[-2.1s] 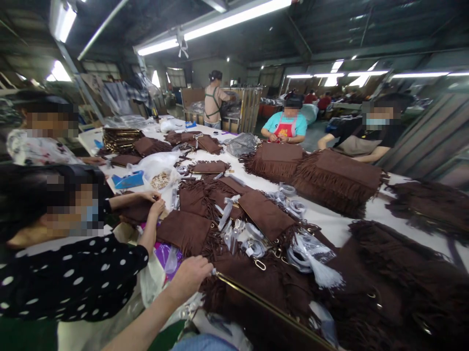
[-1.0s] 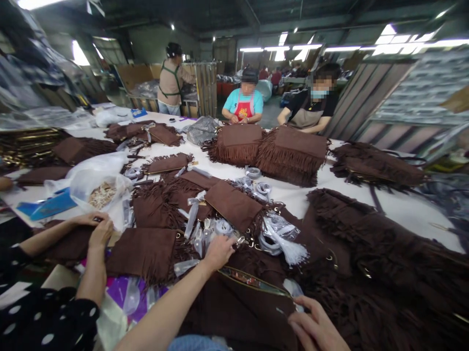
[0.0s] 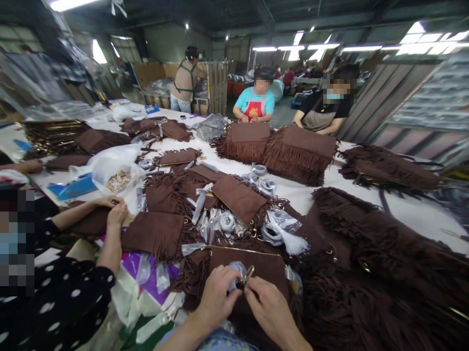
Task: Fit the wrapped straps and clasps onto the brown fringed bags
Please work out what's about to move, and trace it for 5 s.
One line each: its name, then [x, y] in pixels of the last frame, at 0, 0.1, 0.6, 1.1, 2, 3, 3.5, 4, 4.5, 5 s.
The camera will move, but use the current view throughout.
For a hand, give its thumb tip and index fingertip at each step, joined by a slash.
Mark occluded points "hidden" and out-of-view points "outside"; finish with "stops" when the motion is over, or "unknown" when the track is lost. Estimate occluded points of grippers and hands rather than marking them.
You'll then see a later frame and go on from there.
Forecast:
brown fringed bag with gold zipper: [248, 271] [248, 271] [248, 271] [248, 271] [255, 287] [248, 314] [251, 315] [251, 315] [254, 324] [249, 315]
coiled wrapped strap with clasps: [237, 275] [238, 305] [240, 318] [243, 309] hidden hidden hidden hidden hidden hidden
left hand: [237, 291]/[241, 287] [235, 316]/[237, 310] [237, 319]/[243, 326] [236, 310]/[238, 314] [235, 291]/[239, 292] [273, 324]/[276, 329] outside outside/[287, 350] outside outside
right hand: [250, 288]/[245, 298] [247, 309]/[243, 324] [250, 325]/[247, 344] [250, 308]/[240, 303] unknown

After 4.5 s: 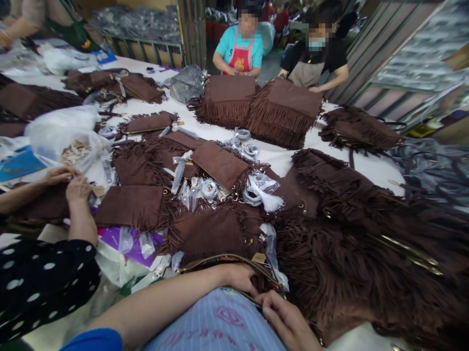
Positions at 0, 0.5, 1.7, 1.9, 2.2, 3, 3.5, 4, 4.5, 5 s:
brown fringed bag with gold zipper: [232, 271] [228, 265] [220, 257] [219, 256] [217, 254] [214, 255] [214, 254] [213, 253] [216, 251] [219, 252]
coiled wrapped strap with clasps: hidden hidden [251, 265] [251, 263] hidden hidden hidden hidden hidden [247, 283]
left hand: [261, 304]/[266, 295] [252, 290]/[258, 285] [245, 268]/[249, 265] [248, 269]/[248, 267] [246, 263]/[246, 262] [247, 279]/[247, 280] [247, 276]/[249, 275] [238, 257]/[245, 257] [249, 263]/[248, 262] [248, 261]/[247, 265]
right hand: [262, 305]/[266, 318] [260, 286]/[260, 297] [254, 270]/[250, 278] [252, 268]/[248, 276] [254, 267]/[245, 265] [247, 245]/[237, 237] [247, 263]/[241, 260] [244, 260]/[240, 264] [250, 257]/[247, 264] [260, 260]/[257, 265]

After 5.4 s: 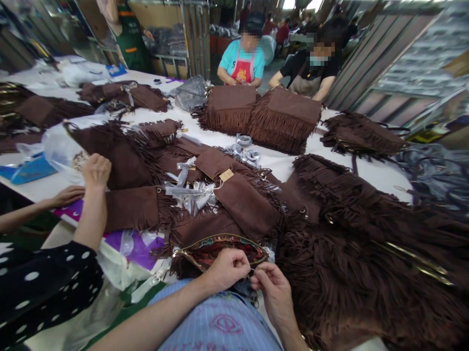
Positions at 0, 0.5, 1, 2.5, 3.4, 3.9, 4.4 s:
brown fringed bag with gold zipper: [221, 255] [221, 255] [222, 255] [222, 255] [220, 258] [236, 261] [235, 273]
coiled wrapped strap with clasps: [245, 290] [246, 289] [246, 288] [248, 289] [245, 284] [244, 293] [228, 261]
left hand: [247, 270]/[247, 274] [248, 271]/[247, 276] [250, 270]/[249, 276] [250, 270]/[248, 274] [249, 266]/[249, 268] [213, 245]/[213, 247] [193, 248]/[203, 244]
right hand: [257, 271]/[258, 272] [255, 270]/[258, 272] [258, 268]/[260, 269] [255, 269]/[251, 273] [250, 295]/[248, 282] [254, 272]/[249, 260] [236, 274]/[238, 255]

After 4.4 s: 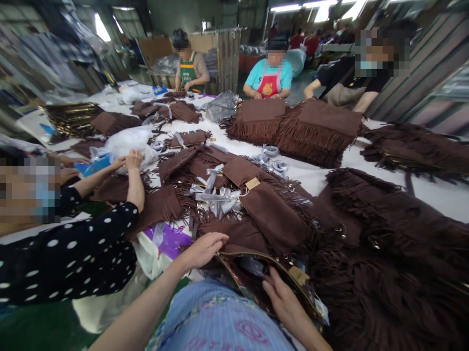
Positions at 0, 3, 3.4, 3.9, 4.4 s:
brown fringed bag with gold zipper: [260, 280] [233, 239] [233, 239] hidden hidden
brown fringed bag with paper tag: [274, 216] [272, 214] [270, 234] [258, 242] [249, 244]
left hand: [221, 247]/[230, 244] [241, 196]/[242, 202] [247, 217]/[243, 226] [233, 234]/[228, 243] [213, 227]/[216, 231]
right hand: [261, 280]/[263, 263] [271, 246]/[270, 232] [250, 250]/[252, 238] unknown

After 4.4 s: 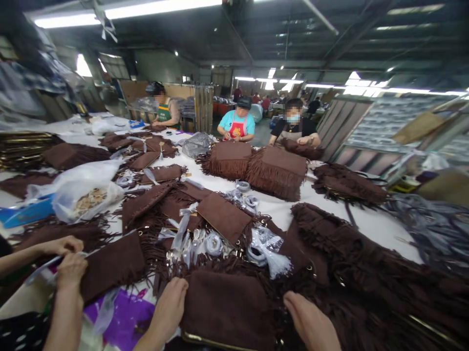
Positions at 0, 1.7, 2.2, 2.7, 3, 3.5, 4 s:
brown fringed bag with paper tag: [227, 308] [222, 300] [226, 303] stops
coiled wrapped strap with clasps: [213, 244] [213, 244] [213, 240] [205, 246] [226, 275] [236, 333] outside
left hand: [185, 289]/[189, 294] [262, 290]/[262, 304] [224, 244]/[225, 240] [211, 250]/[214, 249] [222, 265]/[226, 264] [238, 317]/[247, 318] [235, 338]/[241, 337]

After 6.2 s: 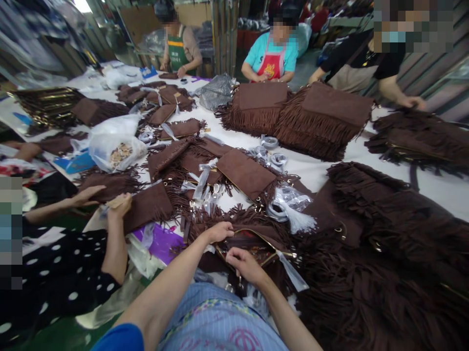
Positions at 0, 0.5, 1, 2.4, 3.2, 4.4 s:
brown fringed bag with paper tag: [249, 248] [250, 247] [250, 250] [242, 241] [236, 243] [240, 243]
coiled wrapped strap with clasps: [253, 297] [253, 297] [253, 297] [240, 279] stops
left hand: [233, 235]/[232, 234] [221, 246]/[225, 250] [216, 245]/[228, 243] [236, 260]/[237, 263] [228, 256]/[228, 258] [232, 262]/[234, 261]
right hand: [226, 258]/[230, 264] [226, 245]/[230, 254] [231, 254]/[231, 260] [239, 238]/[239, 240] [238, 253]/[237, 251] [237, 260]/[235, 264]

